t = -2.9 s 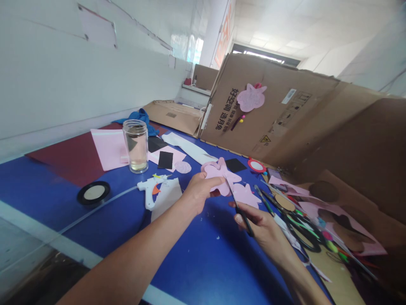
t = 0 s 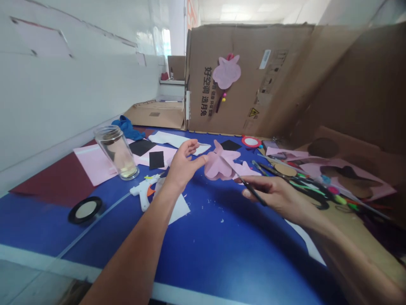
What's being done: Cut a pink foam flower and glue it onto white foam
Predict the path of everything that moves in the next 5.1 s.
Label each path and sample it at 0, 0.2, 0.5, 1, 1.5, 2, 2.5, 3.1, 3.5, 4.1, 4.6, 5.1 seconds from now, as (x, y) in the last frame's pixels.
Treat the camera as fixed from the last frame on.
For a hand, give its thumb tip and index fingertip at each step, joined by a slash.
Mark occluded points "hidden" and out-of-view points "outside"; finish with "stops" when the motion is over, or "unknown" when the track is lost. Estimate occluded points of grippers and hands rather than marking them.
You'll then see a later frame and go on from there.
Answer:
pink foam flower cutout: (220, 164) (216, 175) (215, 178) stops
black-handled scissors: (244, 181) (242, 188) (241, 191) (242, 188) (240, 190) (239, 188) (238, 188) (238, 189) (237, 188) stops
left hand: (208, 157)/(198, 144) (215, 168)/(212, 152) (219, 175)/(214, 167) (221, 171)/(217, 169) (222, 170)/(218, 169) (221, 168)/(213, 166) (221, 167)/(214, 167) (221, 166)/(216, 166) (219, 162)/(210, 165) (219, 163)/(213, 165) (215, 160)/(210, 163) (210, 167)/(207, 168)
right hand: (240, 193)/(232, 186) (240, 202)/(230, 192) (241, 204)/(228, 196) (242, 201)/(234, 201) (240, 199)/(227, 195) (236, 196)/(223, 192) (235, 195)/(222, 190) (234, 197)/(222, 193) (233, 195)/(223, 194) (232, 195)/(228, 198) (232, 194)/(227, 199) (230, 196)/(223, 196)

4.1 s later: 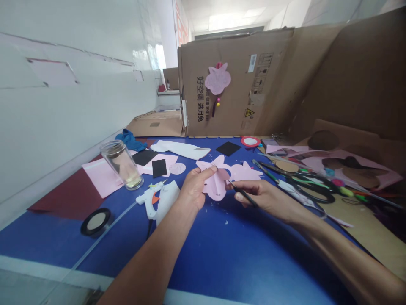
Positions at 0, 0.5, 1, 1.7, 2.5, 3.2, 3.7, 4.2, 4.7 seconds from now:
left hand: (218, 166)/(213, 168) (213, 163)/(210, 167) (210, 170)/(207, 171) (214, 170)/(211, 172) (215, 168)/(210, 171) (212, 171)/(209, 172) (213, 169)/(210, 171) stops
right hand: (232, 195)/(230, 199) (233, 195)/(229, 200) (231, 197)/(226, 198) (225, 198)/(226, 203) (225, 200)/(221, 202) (224, 200)/(225, 205) (225, 198)/(230, 202) (227, 201)/(230, 198) (228, 202)/(231, 200)

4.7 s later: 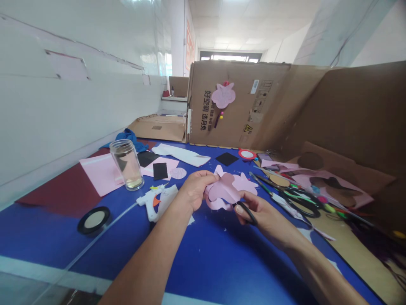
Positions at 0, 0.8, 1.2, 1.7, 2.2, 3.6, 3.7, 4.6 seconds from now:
pink foam flower cutout: (222, 189) (224, 187) (226, 186) stops

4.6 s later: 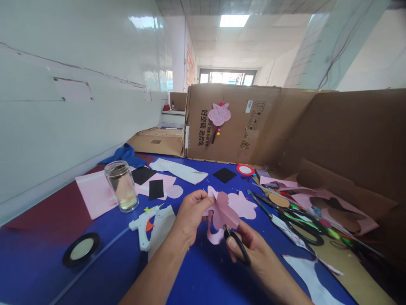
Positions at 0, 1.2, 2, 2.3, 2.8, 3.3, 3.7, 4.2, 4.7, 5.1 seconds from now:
right hand: (226, 237)/(226, 239) (224, 239)/(222, 240) (225, 238)/(225, 244) (225, 238)/(225, 244) (224, 239)/(223, 243) (224, 238)/(225, 246) (223, 239)/(224, 244) (224, 238)/(228, 248) (223, 238)/(225, 244) (223, 238)/(224, 244)

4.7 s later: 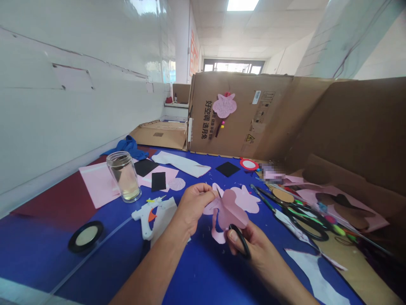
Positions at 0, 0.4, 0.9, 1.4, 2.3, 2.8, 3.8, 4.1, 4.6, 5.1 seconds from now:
black-handled scissors: (230, 225) (230, 226) (231, 229) (232, 229) (232, 229) (233, 230) (237, 229) (237, 230) (236, 229) (233, 227)
left hand: (220, 192)/(213, 197) (220, 194)/(214, 197) (221, 193)/(215, 197) (221, 194)/(216, 198) (221, 194)/(215, 198) (223, 196)/(217, 199) stops
right hand: (226, 230)/(227, 235) (226, 230)/(226, 236) (226, 231)/(228, 237) (226, 229)/(226, 235) (227, 230)/(227, 236) (226, 229)/(228, 235) (229, 230)/(229, 234) (228, 231)/(232, 240) (227, 230)/(231, 235) (225, 227)/(227, 227)

